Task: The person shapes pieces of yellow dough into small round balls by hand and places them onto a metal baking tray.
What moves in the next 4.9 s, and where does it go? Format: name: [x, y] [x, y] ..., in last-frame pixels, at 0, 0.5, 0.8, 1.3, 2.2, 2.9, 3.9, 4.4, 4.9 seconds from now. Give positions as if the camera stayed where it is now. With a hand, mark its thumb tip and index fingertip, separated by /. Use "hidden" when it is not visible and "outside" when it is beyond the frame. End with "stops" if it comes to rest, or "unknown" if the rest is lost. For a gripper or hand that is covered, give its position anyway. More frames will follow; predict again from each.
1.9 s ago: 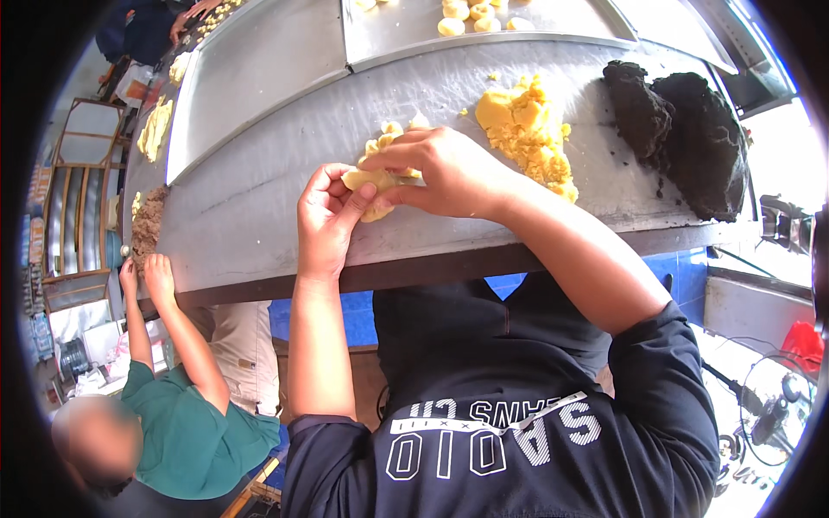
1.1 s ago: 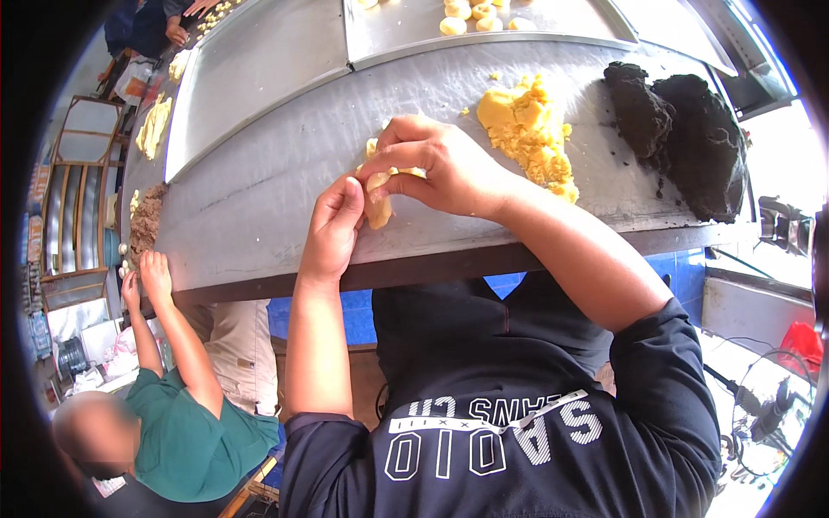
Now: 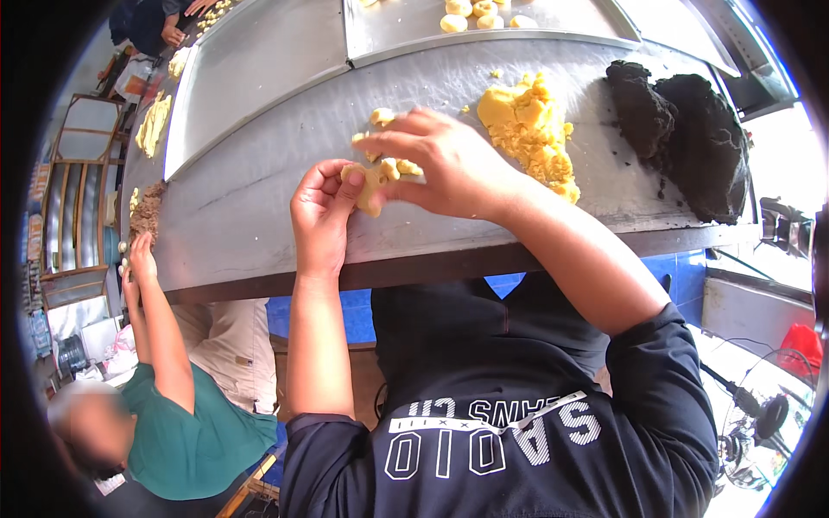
pale yellow dough strip: [364, 188] [378, 194] [392, 193] [385, 206] [363, 173] [383, 178] stops
left hand: [349, 170]/[354, 165] [355, 169]/[368, 162] [370, 179]/[392, 168] [366, 179]/[398, 180] [356, 173]/[354, 150] [373, 177]/[397, 173] [379, 181]/[381, 161] [365, 178]/[385, 161] [366, 179]/[396, 175]
right hand: [383, 184]/[362, 143] [384, 184]/[365, 165] [387, 175]/[364, 158] [385, 195]/[368, 173] [387, 180]/[361, 160] [388, 202]/[366, 174] [390, 143]/[379, 118] [393, 177]/[368, 163] [385, 198]/[369, 174]

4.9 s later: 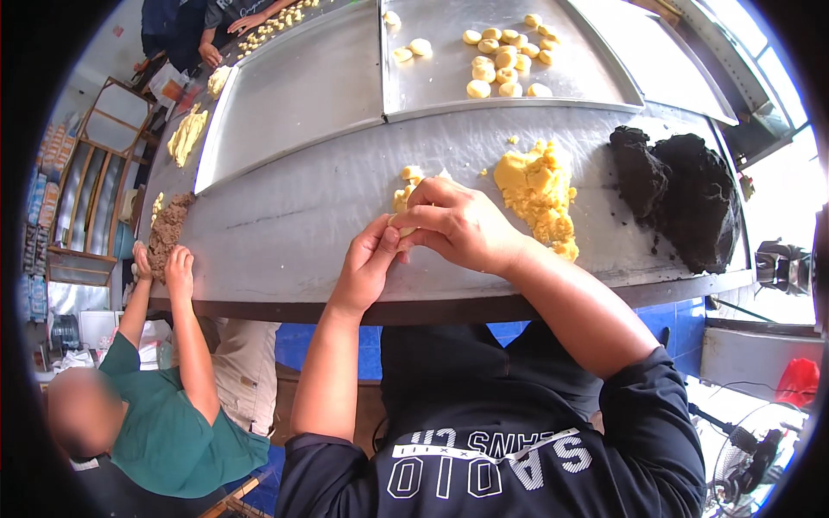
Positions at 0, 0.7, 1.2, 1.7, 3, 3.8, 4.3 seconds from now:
left hand: [393, 229]/[418, 227] [399, 225]/[409, 215] [387, 221]/[408, 219] [391, 229]/[409, 223] [393, 226]/[408, 229] [409, 222]/[411, 223] [350, 236]/[355, 228]
right hand: [407, 247]/[396, 224] [422, 206]/[415, 179] [412, 232]/[396, 216] [405, 250]/[391, 226] [402, 247]/[393, 222] [461, 193]/[448, 182] [491, 273]/[482, 266]

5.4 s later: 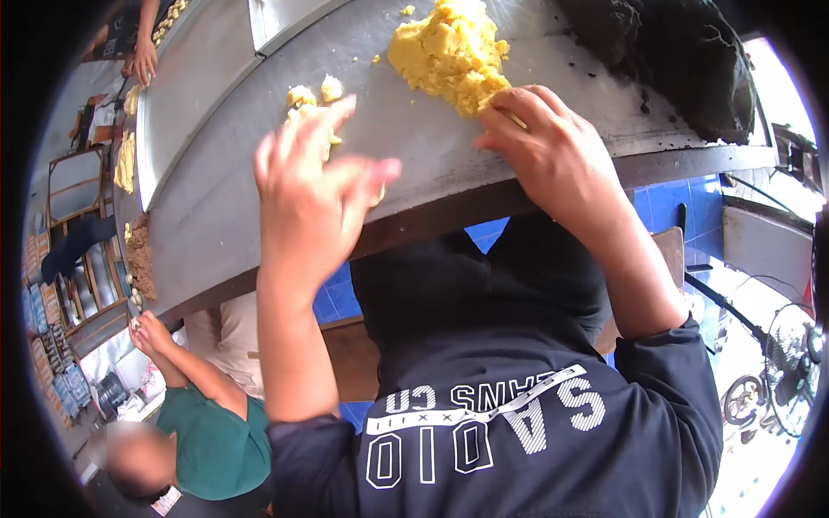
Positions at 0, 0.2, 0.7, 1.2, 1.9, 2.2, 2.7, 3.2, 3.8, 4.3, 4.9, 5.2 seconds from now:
small pale dough piece: [376, 196] [376, 196] [376, 196] [372, 187] [378, 154] [392, 143] [376, 180] [393, 205] [390, 180] [372, 177] [410, 213] [337, 182]
left hand: [384, 172]/[374, 152] [440, 84]/[418, 95] [354, 82]/[376, 97] [365, 179]/[361, 152] [351, 145]/[362, 131] [360, 147]/[377, 112] [416, 171]/[392, 156] [453, 210]/[404, 176] [369, 159]/[404, 174] [391, 165]/[401, 169] [464, 249]/[418, 202] [385, 165]/[368, 184]
right hand: [500, 145]/[495, 130] [491, 147]/[502, 135] [480, 140]/[492, 133] [419, 163]/[406, 154] [482, 163]/[466, 140] [423, 154]/[423, 146] [411, 212]/[394, 193] [402, 175]/[382, 153] [499, 167]/[499, 162] [466, 135]/[459, 125] [420, 205]/[421, 165] [465, 115]/[455, 86]

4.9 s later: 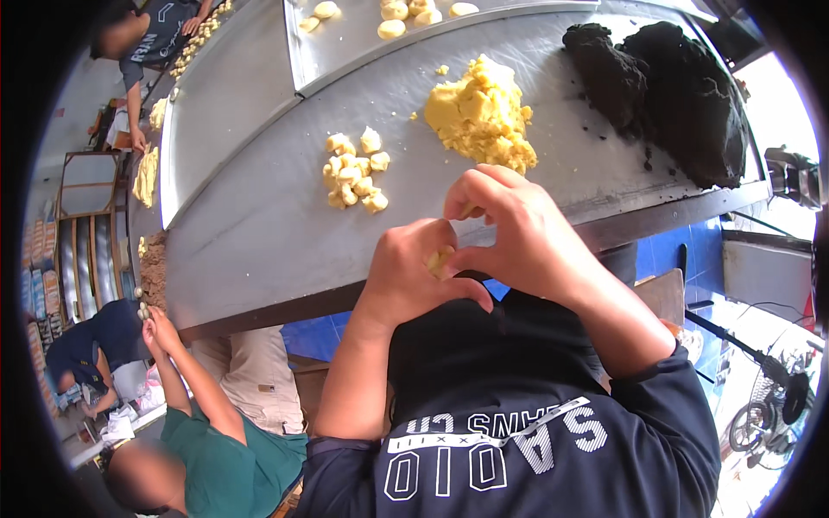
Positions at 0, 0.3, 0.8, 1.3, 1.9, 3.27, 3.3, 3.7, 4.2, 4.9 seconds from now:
small pale dough piece: [440, 262] [377, 229] [394, 223] [410, 218] [410, 239] hidden hidden hidden hidden hidden
small pale dough piece: [374, 202] [374, 202] [374, 202] [374, 202] [374, 202] [374, 202] [374, 202] [392, 224] [403, 226] hidden
lump of crumbly yellow filling: hidden hidden hidden hidden [468, 194] [498, 185] [499, 189] [515, 178] [528, 186] [516, 183]
left hand: [485, 295]/[447, 251] [419, 217]/[401, 233] [331, 208]/[365, 230] [418, 222]/[407, 185] [407, 242]/[407, 205] [353, 189]/[337, 199] [359, 197]/[337, 205] [386, 230]/[377, 214] [387, 240]/[381, 216] [440, 176]/[417, 179]
right hand: [451, 255]/[454, 220] [491, 176]/[484, 150] [490, 251]/[481, 249] [498, 161]/[475, 145] [489, 205]/[475, 194] [512, 213]/[507, 203] [511, 218]/[507, 207] [526, 195]/[522, 175] [535, 191]/[541, 183] [515, 196]/[524, 184]

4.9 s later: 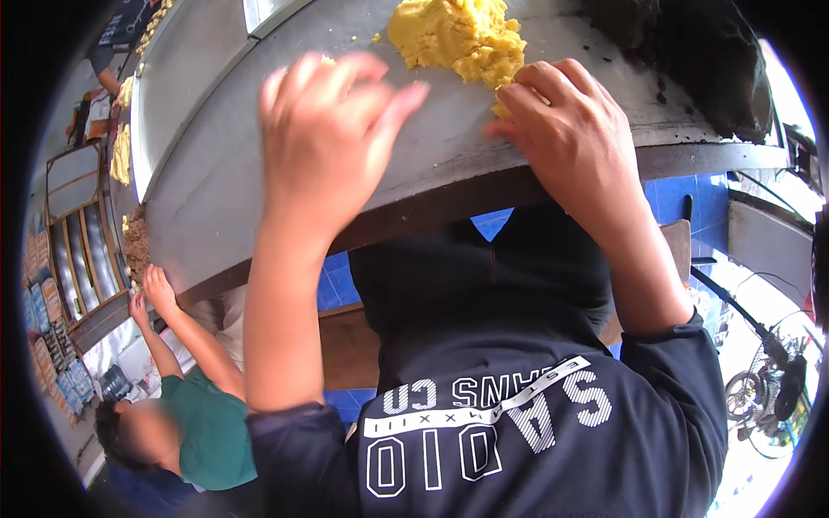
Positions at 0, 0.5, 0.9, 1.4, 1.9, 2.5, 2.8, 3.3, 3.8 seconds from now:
small pale dough piece: hidden hidden [368, 168] [374, 171] [395, 108] [395, 185] [370, 153] [367, 160] [375, 164]
lump of crumbly yellow filling: [505, 106] [490, 93] [482, 108] [471, 126] [399, 118] hidden hidden hidden hidden
left hand: [409, 100]/[384, 107] [449, 95]/[432, 107] [343, 50]/[373, 71] [361, 167]/[352, 163] [355, 119]/[354, 83] [450, 234]/[413, 174] [405, 196]/[395, 147] [338, 134]/[383, 143] [369, 147]/[391, 154]
right hand: [504, 122]/[515, 108] [518, 114]/[507, 99] [489, 133]/[496, 115] [493, 142]/[483, 128] [433, 141]/[417, 112] [414, 179]/[387, 136] [492, 105]/[468, 87] [484, 138]/[478, 132] [466, 131]/[454, 116]

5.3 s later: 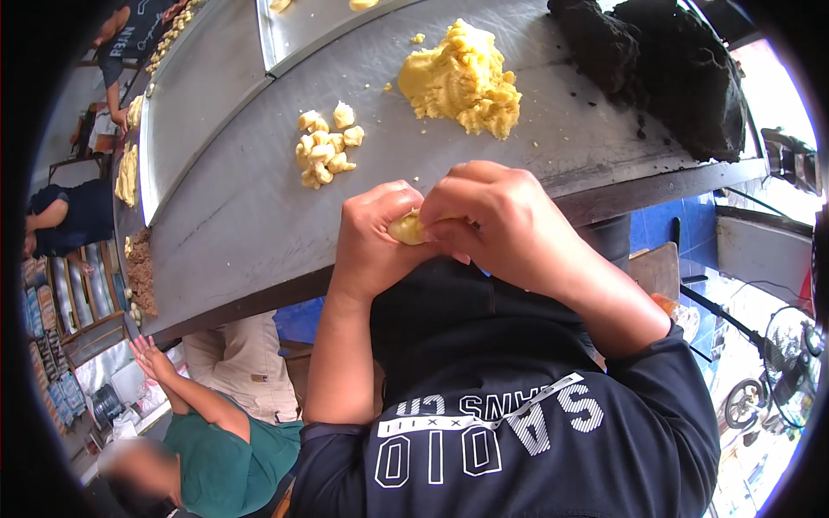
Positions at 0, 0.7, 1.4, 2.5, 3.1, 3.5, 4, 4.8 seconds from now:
small pale dough piece: [408, 229] [365, 221] [322, 213] hidden [393, 201] [388, 212] [385, 219] [383, 221]
left hand: [463, 245]/[425, 218] [458, 236]/[413, 222] [346, 198]/[346, 214] [338, 199]/[358, 226] [389, 193]/[369, 148] [392, 225]/[374, 161] [387, 220]/[375, 178] [384, 210]/[368, 210]
right hand: [441, 237]/[441, 220] [504, 115]/[483, 102] [466, 168]/[466, 165] [453, 147]/[445, 138] [486, 139]/[462, 120] [456, 158]/[429, 157] [435, 186]/[430, 174] [452, 149]/[434, 134]

